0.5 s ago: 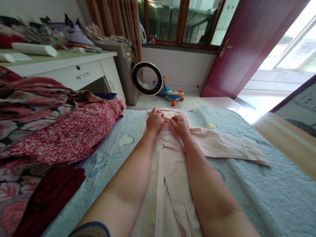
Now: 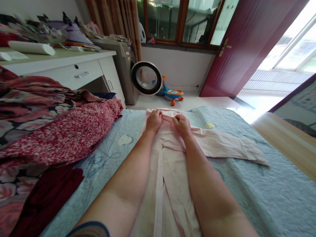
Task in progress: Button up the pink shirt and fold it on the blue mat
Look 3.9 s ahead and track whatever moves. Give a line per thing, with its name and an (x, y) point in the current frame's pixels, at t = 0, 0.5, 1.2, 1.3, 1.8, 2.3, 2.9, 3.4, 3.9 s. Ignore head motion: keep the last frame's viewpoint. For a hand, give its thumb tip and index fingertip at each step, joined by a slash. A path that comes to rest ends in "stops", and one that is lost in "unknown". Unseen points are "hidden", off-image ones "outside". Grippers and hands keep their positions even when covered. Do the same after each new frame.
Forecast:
left hand: (160, 115)/(162, 115) (160, 116)/(162, 116) (163, 119)/(166, 118) (164, 119)/(166, 119) (165, 120)/(167, 120) (167, 119)/(167, 121) stops
right hand: (175, 119)/(173, 121) (186, 123)/(183, 123) (175, 121)/(173, 116) (172, 121)/(170, 115) (172, 119)/(169, 119) (170, 120)/(169, 121) (171, 119)/(170, 120) stops

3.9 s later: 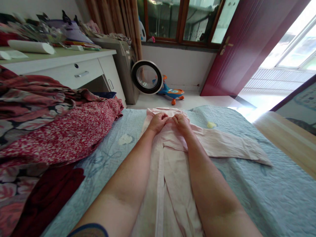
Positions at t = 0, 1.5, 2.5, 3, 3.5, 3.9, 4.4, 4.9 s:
pink shirt: (172, 161) (172, 161) (173, 162) (173, 162) (173, 162) (175, 164) (176, 167) (178, 172)
left hand: (169, 118)/(168, 120) (170, 119)/(169, 120) (168, 118)/(169, 119) (163, 119)/(165, 114) (168, 124)/(167, 121) (173, 127)/(169, 120) (174, 127)/(171, 120) (171, 126)/(170, 122)
right hand: (173, 118)/(172, 120) (177, 121)/(176, 120) (185, 122)/(182, 122) (191, 124)/(189, 123) (191, 124)/(189, 124) (193, 125)/(192, 123) (176, 129)/(175, 123) (200, 152)/(200, 143)

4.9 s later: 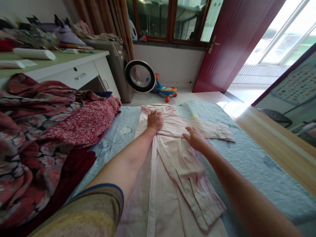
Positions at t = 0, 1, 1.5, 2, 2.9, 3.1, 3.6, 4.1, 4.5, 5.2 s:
pink shirt: (169, 153) (170, 163) (174, 159) (171, 156) (167, 160) (165, 168) (164, 172) (163, 176) (162, 176) (165, 172)
left hand: (162, 118)/(162, 115) (178, 188)/(178, 167) (179, 173)/(179, 163) (161, 149)/(160, 139) (164, 139)/(165, 133) (165, 143)/(168, 141) (156, 172)/(154, 158) (150, 197)/(143, 166) (143, 210)/(146, 189) (144, 233)/(152, 224)
right hand: (184, 136)/(185, 130) (195, 198)/(190, 178) (214, 167)/(208, 164) unknown

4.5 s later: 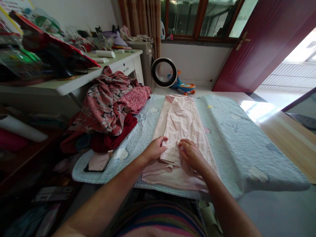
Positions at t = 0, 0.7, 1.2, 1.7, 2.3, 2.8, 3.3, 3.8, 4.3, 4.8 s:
pink shirt: (180, 134) (182, 135) (180, 131) (177, 127) stops
left hand: (168, 148)/(169, 140) (167, 159)/(171, 158) (169, 149)/(171, 149) (171, 128)/(172, 129) unknown
right hand: (181, 149)/(178, 147) (176, 135)/(173, 129) (177, 118)/(177, 113) (173, 114)/(172, 111) (171, 116)/(172, 112) (172, 115)/(174, 110) (172, 116)/(174, 110) (172, 116)/(174, 111) (173, 114)/(174, 112) (179, 113)/(177, 112)

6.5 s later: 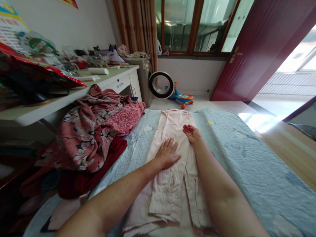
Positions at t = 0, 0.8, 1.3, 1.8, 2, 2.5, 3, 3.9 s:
pink shirt: (175, 155) (174, 155) (173, 158) (175, 163) (174, 163) (175, 161) (176, 159) (175, 158)
left hand: (180, 156)/(178, 143) (161, 167)/(164, 158) (158, 196)/(161, 181) (153, 199)/(158, 188) (156, 197)/(156, 196) (169, 182)/(167, 177) (174, 166)/(171, 153) (174, 167)/(171, 154)
right hand: (188, 128)/(188, 126) (167, 135)/(166, 130) (164, 140)/(164, 136) (157, 166)/(156, 155) (160, 170)/(156, 161) (184, 145)/(181, 142) (185, 138)/(184, 135) (172, 136)/(174, 129)

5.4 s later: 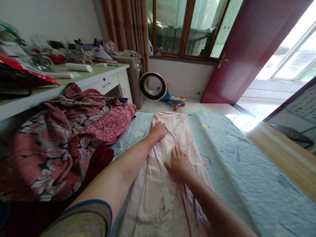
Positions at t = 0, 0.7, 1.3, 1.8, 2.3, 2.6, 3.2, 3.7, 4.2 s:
pink shirt: (168, 159) (169, 162) (172, 175) (176, 181) (179, 189) (181, 186) (179, 180) (178, 177) (180, 187)
left hand: (167, 131)/(166, 125) (172, 137)/(169, 130) (170, 175)/(168, 159) (175, 200)/(173, 177) (174, 202)/(171, 179) (174, 202)/(171, 180) outside/(201, 210) outside/(209, 200) (190, 229)/(194, 197)
right hand: (165, 160)/(171, 149) (166, 166)/(175, 153) (195, 232)/(195, 207) (201, 230)/(194, 221) (229, 216)/(219, 212) (257, 193)/(250, 187) unknown

